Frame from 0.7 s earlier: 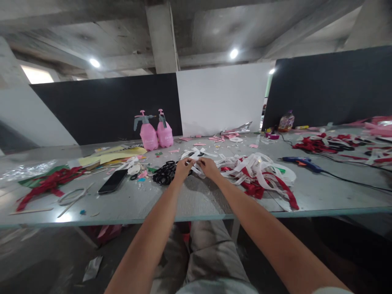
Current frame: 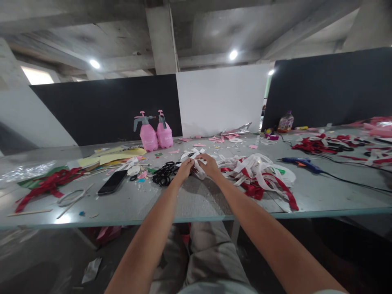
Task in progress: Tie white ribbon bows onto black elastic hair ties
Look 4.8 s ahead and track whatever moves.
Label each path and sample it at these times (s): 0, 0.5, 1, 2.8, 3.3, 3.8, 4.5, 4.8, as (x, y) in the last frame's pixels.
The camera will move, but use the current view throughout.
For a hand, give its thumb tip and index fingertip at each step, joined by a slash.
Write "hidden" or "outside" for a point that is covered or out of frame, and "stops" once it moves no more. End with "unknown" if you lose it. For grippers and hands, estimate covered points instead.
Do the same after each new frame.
left hand: (195, 160)/(195, 164) (201, 165)/(197, 158) (194, 158)/(195, 163) (196, 162)/(196, 164) stops
right hand: (199, 161)/(196, 159) (200, 160)/(199, 161) (200, 157)/(201, 162) (196, 162)/(198, 164) stops

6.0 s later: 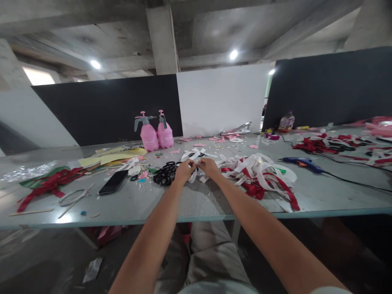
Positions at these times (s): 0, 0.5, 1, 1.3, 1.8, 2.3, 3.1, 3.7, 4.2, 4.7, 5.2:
white ribbon bow: (195, 169) (195, 167) (194, 160) (197, 159) (197, 164) (192, 159) (184, 175) (193, 171) (195, 157) stops
left hand: (195, 165)/(195, 165) (196, 161)/(197, 163) (191, 158)/(191, 158) (191, 157)/(192, 161) (180, 151)/(186, 157) (182, 152)/(185, 152) (179, 152)/(179, 149) (181, 153)/(180, 149) (182, 153)/(186, 150) (189, 155)/(188, 154) (189, 154)/(190, 155)
right hand: (196, 163)/(199, 167) (198, 161)/(199, 163) (199, 160)/(200, 165) (204, 154)/(203, 160) (215, 146)/(210, 149) (204, 154)/(204, 153) (194, 165)/(190, 179) (199, 158)/(199, 162) (208, 150)/(204, 151) (202, 155)/(202, 155) (199, 156)/(200, 161)

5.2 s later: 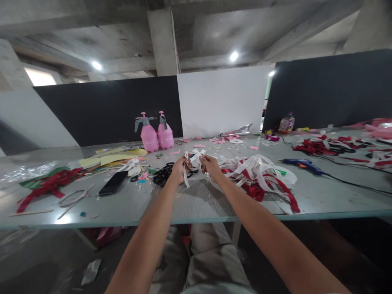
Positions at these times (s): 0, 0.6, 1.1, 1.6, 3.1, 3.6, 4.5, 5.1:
white ribbon bow: (194, 160) (194, 164) (197, 166) (197, 169) (192, 158) (195, 161) (195, 159) (194, 163)
left hand: (189, 155)/(190, 156) (195, 161)/(194, 162) (200, 166)/(199, 166) (197, 164)/(195, 164) (186, 156)/(185, 160) (194, 160)/(193, 159) (196, 162)/(194, 164) (196, 162)/(194, 165)
right hand: (199, 157)/(200, 162) (196, 161)/(198, 160) (201, 158)/(202, 156) (195, 165)/(197, 170) (200, 158)/(199, 159) (196, 163)/(196, 163) (205, 157)/(204, 152) (198, 162)/(196, 160)

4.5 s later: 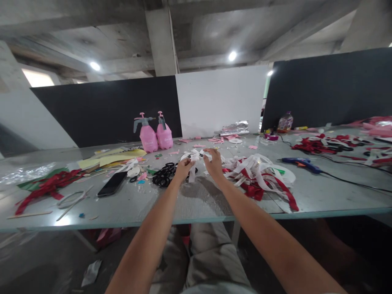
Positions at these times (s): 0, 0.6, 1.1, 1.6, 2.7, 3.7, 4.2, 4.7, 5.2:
white ribbon bow: (195, 159) (194, 163) (191, 165) (191, 171) (194, 161) (196, 157) (195, 156) (195, 158) (195, 154)
right hand: (204, 157)/(203, 152) (197, 162)/(196, 160) (193, 164)/(190, 161) (191, 168)/(187, 164) (198, 159)/(196, 154) (199, 160)/(197, 157) (200, 159)/(198, 158) (198, 159)/(201, 163) (211, 160)/(200, 144)

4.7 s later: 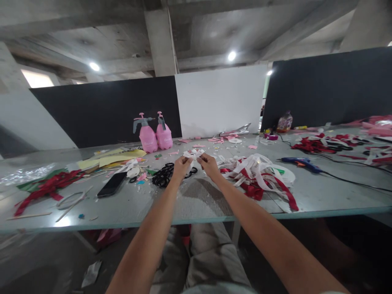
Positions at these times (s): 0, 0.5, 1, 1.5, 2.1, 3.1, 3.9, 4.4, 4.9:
white ribbon bow: (194, 158) (194, 154) (199, 179) (200, 184) (206, 188) (211, 183) (205, 189) (194, 180) (200, 168)
blue hot glue gun: (303, 163) (303, 163) (303, 163) (303, 163) (303, 163) (303, 163) (303, 163) (303, 163) (298, 151)
left hand: (193, 158)/(192, 152) (187, 159)/(188, 146) (196, 191)/(192, 165) (206, 197)/(193, 169) (201, 192)/(202, 174) (205, 193)/(205, 183) (205, 190)/(203, 188) (191, 179)/(189, 178) (196, 165)/(195, 167)
right hand: (198, 159)/(200, 163) (210, 159)/(199, 144) (215, 195)/(204, 167) (208, 191)/(202, 168) (219, 195)/(209, 166) (211, 183)/(209, 182) (210, 183)/(208, 193) (289, 141)/(299, 143) (294, 156)/(307, 156)

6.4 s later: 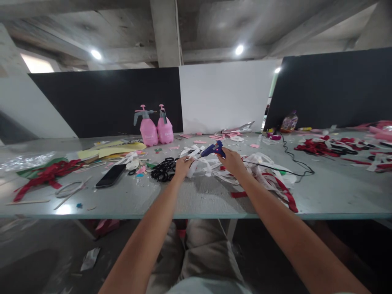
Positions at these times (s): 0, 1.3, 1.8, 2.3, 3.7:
white ribbon bow: (197, 163) (195, 158) (198, 162) (187, 151) (193, 154)
blue hot glue gun: (214, 149) (314, 98) (286, 155) (292, 163) (292, 163)
black elastic hair tie: (192, 165) (192, 165) (192, 165) (192, 165) (199, 160)
left hand: (195, 159)/(194, 159) (193, 157)/(193, 157) (196, 159)/(196, 160) (182, 150)/(183, 150) (191, 156)/(190, 156)
right hand: (219, 155)/(220, 151) (302, 109)/(325, 99) (285, 160)/(291, 160) (239, 144)/(237, 144) (198, 156)/(198, 157)

